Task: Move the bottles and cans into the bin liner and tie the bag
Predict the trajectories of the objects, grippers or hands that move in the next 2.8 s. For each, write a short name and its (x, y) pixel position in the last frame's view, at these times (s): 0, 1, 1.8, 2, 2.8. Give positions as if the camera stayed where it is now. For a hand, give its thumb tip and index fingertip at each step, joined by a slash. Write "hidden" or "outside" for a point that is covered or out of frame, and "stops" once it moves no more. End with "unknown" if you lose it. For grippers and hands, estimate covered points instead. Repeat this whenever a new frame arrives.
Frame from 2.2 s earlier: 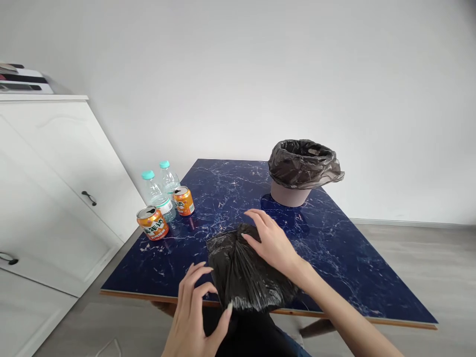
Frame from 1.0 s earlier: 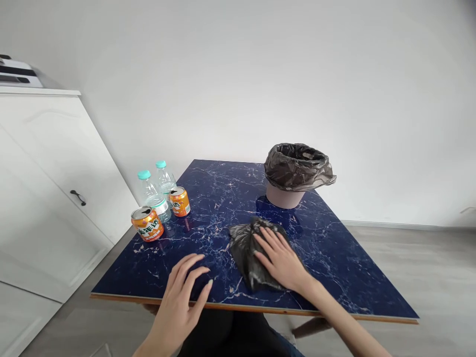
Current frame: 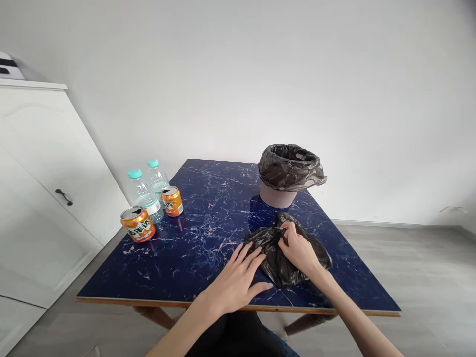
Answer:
flat black plastic bag: (287, 253) (281, 257) (313, 245) (333, 246) (333, 244)
left hand: (271, 289)/(271, 258) (252, 267)/(255, 249) (219, 272)/(222, 259) stops
right hand: (282, 238)/(281, 230) (276, 248)/(272, 233) (280, 240)/(281, 225) (298, 234)/(301, 223) (296, 233)/(304, 222)

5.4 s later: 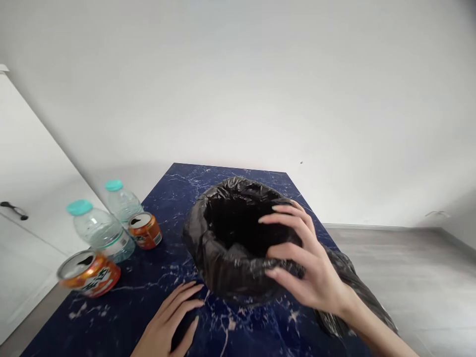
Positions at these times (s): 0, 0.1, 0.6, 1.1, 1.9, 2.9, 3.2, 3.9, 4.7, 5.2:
small mauve waste bin: (242, 248) (239, 259) (251, 279) (222, 344) stops
black bin liner: (241, 238) (238, 243) (244, 246) (240, 241) (248, 249) (221, 277) (218, 309) (223, 316) outside outside
clear bottle with teal cap: (103, 234) (103, 234) (103, 234) (103, 234) (103, 234) (103, 234) (103, 234) (103, 234) (102, 248) (46, 246)
left hand: (193, 322)/(203, 301) (194, 330)/(204, 309) (188, 325)/(200, 303) (188, 328)/(197, 309) (188, 327)/(196, 310) (125, 277)/(140, 239) (124, 234)/(158, 202) (152, 251)/(178, 230) (80, 229)/(81, 211) (10, 224)/outside
right hand: (265, 267)/(267, 263) (266, 275)/(264, 247) (296, 295)/(317, 220) (310, 224)/(289, 217) (284, 213)/(272, 191) (265, 225)/(253, 224) (266, 226)/(254, 230) (275, 224)/(253, 218) (310, 255)/(294, 236) (338, 266)/(322, 245)

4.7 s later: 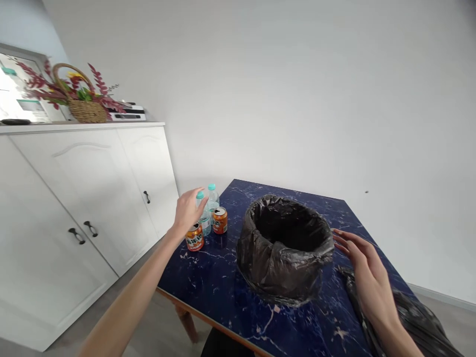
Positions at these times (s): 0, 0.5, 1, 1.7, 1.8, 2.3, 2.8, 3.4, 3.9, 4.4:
clear bottle with teal cap: (204, 214) (191, 203) (309, 155) (271, 214) (266, 225) stops
clear bottle with teal cap: (213, 200) (213, 200) (213, 200) (213, 200) (213, 200) (213, 200) (211, 203) (210, 201) (278, 158) (291, 214)
left hand: (208, 196)/(205, 189) (194, 186)/(191, 178) (351, 140)/(340, 46) (287, 271)/(250, 204) unknown
right hand: (348, 240)/(338, 232) (371, 249)/(363, 241) (280, 192)/(300, 129) (263, 219)/(271, 200) (264, 218)/(270, 202) (278, 213)/(277, 208) (263, 188)/(265, 203) (271, 179)/(269, 190) (256, 179)/(262, 145) (280, 216)/(291, 190)

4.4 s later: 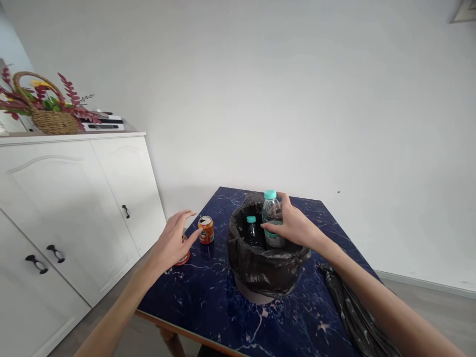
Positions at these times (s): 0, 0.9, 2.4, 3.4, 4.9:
black bin liner: (268, 250) (268, 250) (268, 250) (268, 250) (270, 234)
clear bottle with teal cap: (273, 220) (263, 233) stops
orange soda can: (182, 257) (176, 242) hidden hidden hidden
orange soda can: (206, 230) (206, 230) (229, 195) (274, 232) (272, 233)
left hand: (200, 229)/(197, 214) (185, 243)/(181, 225) (238, 204)/(212, 168) (193, 249)/(191, 238) (225, 205)/(217, 212)
right hand: (263, 223)/(273, 197) (264, 210)/(266, 198) (247, 218)/(246, 171) (267, 245)/(269, 227) (310, 217)/(317, 212)

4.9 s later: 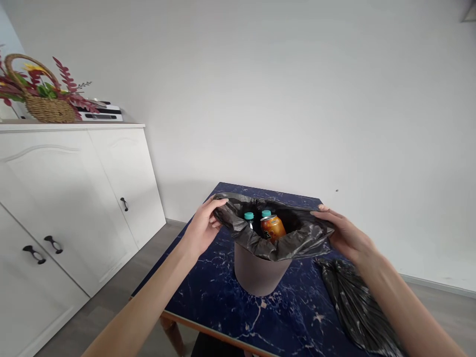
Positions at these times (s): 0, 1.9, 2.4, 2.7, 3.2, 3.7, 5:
black bin liner: (272, 229) (266, 229) (272, 217) (270, 211) (271, 214) (273, 221) (271, 218)
left hand: (229, 199)/(221, 206) (210, 243)/(211, 218) (247, 205)/(254, 196) (234, 185)/(248, 185) (237, 169)/(239, 179) (261, 177)/(265, 198) (245, 173)/(251, 190)
right hand: (312, 213)/(318, 209) (322, 259)/(313, 243) (313, 203)/(295, 197) (326, 191)/(307, 187) (329, 172)/(324, 181) (310, 189)/(293, 179) (308, 218)/(295, 204)

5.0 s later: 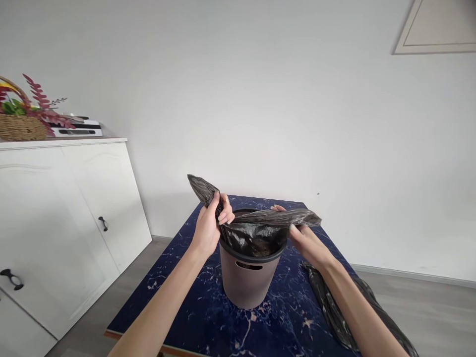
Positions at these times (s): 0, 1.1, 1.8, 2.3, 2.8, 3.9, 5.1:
black bin liner: (254, 229) (251, 229) (244, 226) (242, 227) (254, 222) (256, 230) (257, 227)
left hand: (223, 188)/(230, 205) (249, 206)/(245, 210) (240, 194)/(234, 210) (230, 207)/(240, 210) (245, 227)/(226, 195) (243, 215)/(246, 218) (253, 206)/(251, 210)
right hand: (286, 227)/(275, 214) (251, 207)/(252, 212) (245, 206)/(248, 220) (231, 233)/(229, 221) (243, 200)/(232, 207) (264, 223)/(252, 226) (264, 215)/(260, 207)

